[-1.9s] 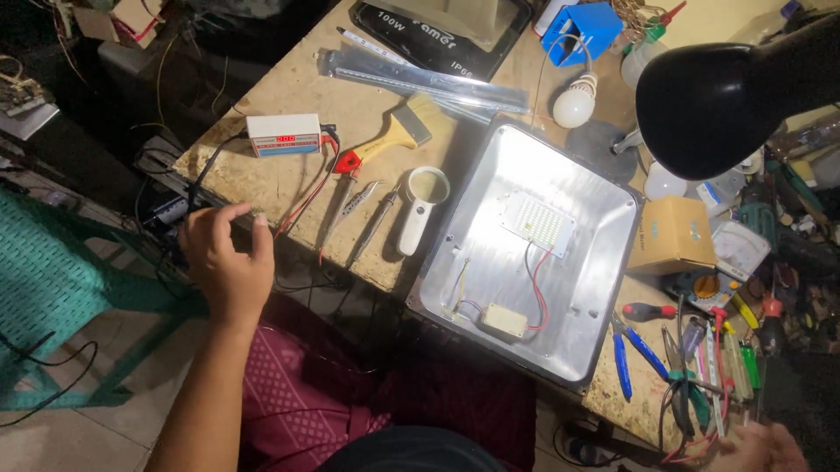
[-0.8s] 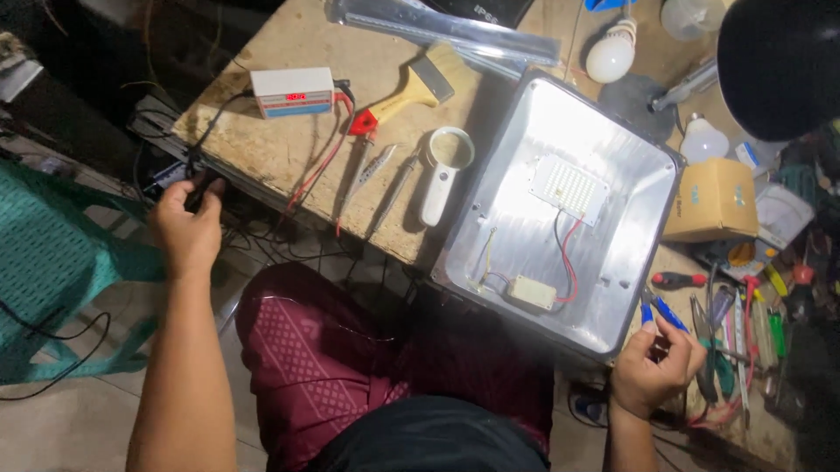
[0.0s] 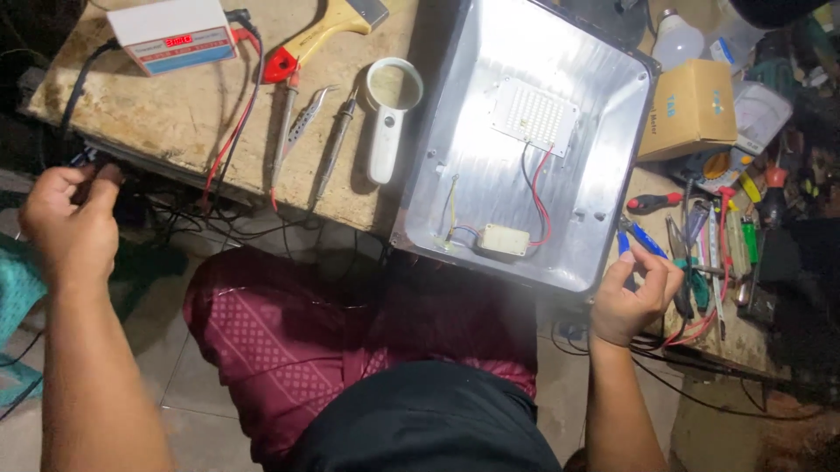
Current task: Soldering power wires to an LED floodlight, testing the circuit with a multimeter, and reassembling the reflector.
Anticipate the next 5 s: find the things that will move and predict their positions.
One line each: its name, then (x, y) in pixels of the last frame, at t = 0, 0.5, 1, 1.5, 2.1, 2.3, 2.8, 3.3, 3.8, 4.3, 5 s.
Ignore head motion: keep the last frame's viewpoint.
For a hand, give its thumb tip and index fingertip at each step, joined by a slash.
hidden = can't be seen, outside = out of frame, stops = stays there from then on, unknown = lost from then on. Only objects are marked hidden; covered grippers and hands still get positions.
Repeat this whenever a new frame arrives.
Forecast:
black floodlight power cable with plug: (352, 244) (352, 244) (352, 244) (346, 317) (322, 384) (337, 416) (320, 469) (351, 414) (355, 377) (315, 467) (397, 415)
black LED tester power cord with plug: (68, 131) (65, 166) (61, 146) stops
left hand: (111, 170)/(100, 178) (120, 235)/(99, 236) (287, 360)/(269, 349) (295, 358)/(285, 345) (273, 333)/(281, 321) (297, 396)/(309, 381) (218, 393)/(283, 350) (359, 435)/(368, 426) (229, 353)/(246, 337) (324, 466)/(351, 389) (77, 318)/(111, 316)
right hand: (634, 257)/(636, 250) (635, 259)/(636, 251) (647, 277)/(650, 264) (356, 281)/(375, 260) (367, 370)/(378, 379) (394, 386)/(396, 400) outside/(316, 463) (343, 392)/(341, 417) (426, 376)/(413, 372) outside (562, 409)/(539, 409)

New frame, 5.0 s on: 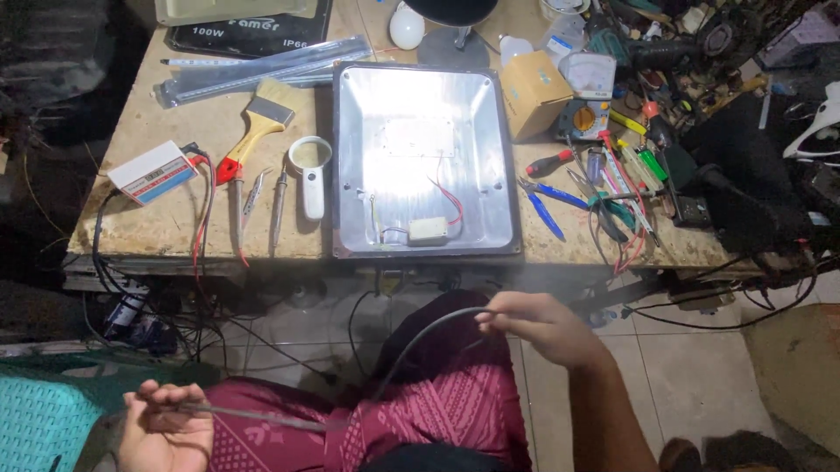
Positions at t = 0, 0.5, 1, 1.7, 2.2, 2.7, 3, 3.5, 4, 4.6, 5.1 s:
black floodlight power cable with plug: (381, 387) (276, 398) (308, 400) (276, 374) (278, 390) (278, 384) (355, 362) (375, 354) (375, 347) (352, 361) (348, 364)
left hand: (126, 400)/(150, 388) (348, 428)/(359, 407) (193, 388)/(235, 351) (162, 337)/(162, 321) (201, 292)/(198, 296) (213, 291)/(204, 287) (215, 285)/(210, 285) (217, 282)/(215, 279) (222, 281)/(213, 283) (220, 283)/(216, 287) (215, 286)/(213, 290)
right hand: (490, 321)/(480, 333) (305, 399)/(293, 393) (370, 401)/(358, 404) (387, 370)/(385, 358) (409, 383)/(410, 371) (416, 389)/(418, 375) (432, 392)/(432, 379) (455, 407)/(456, 396) (463, 396)/(463, 391) (461, 378)/(461, 374) (455, 376)/(457, 372)

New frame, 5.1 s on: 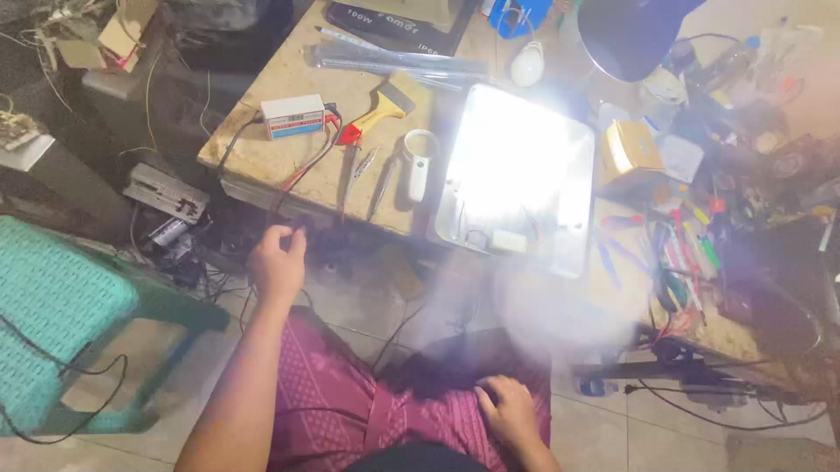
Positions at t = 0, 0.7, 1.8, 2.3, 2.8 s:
left hand: (299, 233)/(294, 236) (300, 230)/(293, 233) (275, 230)/(270, 233) (278, 226)/(270, 227) (278, 223)/(272, 224)

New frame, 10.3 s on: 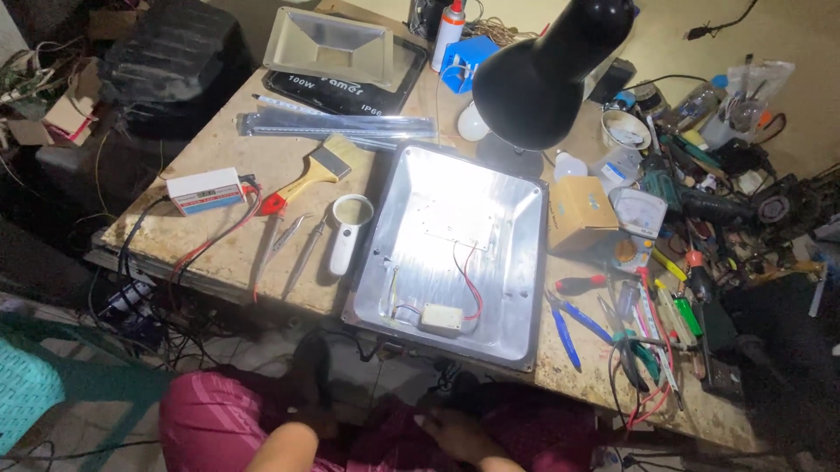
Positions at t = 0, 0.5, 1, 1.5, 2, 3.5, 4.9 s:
left hand: (331, 431)/(331, 422) (368, 407)/(363, 402) outside/(380, 467) (368, 436)/(378, 419) (359, 327)/(341, 301) (404, 312)/(394, 314) (343, 314)/(344, 306)
right hand: (416, 418)/(428, 418) (411, 411)/(415, 421) (406, 457)/(410, 443) (454, 435)/(454, 421) (517, 397)/(518, 398) (537, 345)/(536, 334) (546, 351)/(538, 337)

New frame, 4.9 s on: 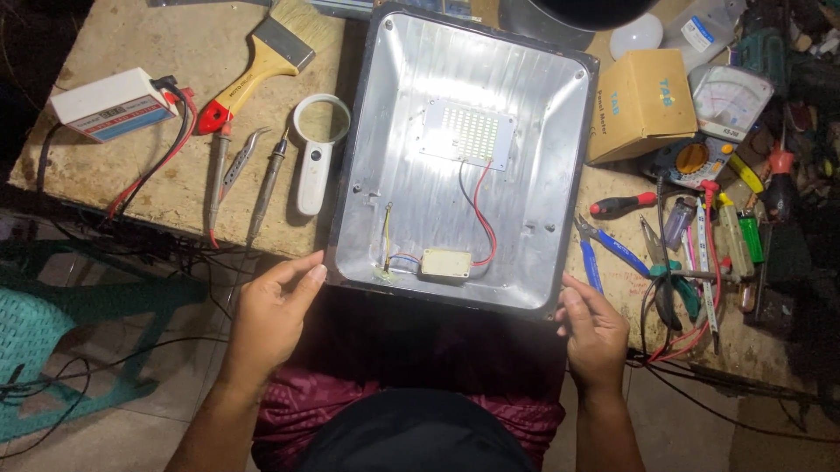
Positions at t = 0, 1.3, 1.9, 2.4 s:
black desk lamp: (577, 13) (577, 13) outside outside
left hand: (319, 270)/(323, 255) (318, 252)/(321, 235) outside outside
right hand: (570, 295)/(562, 275) (556, 289)/(555, 266) outside outside

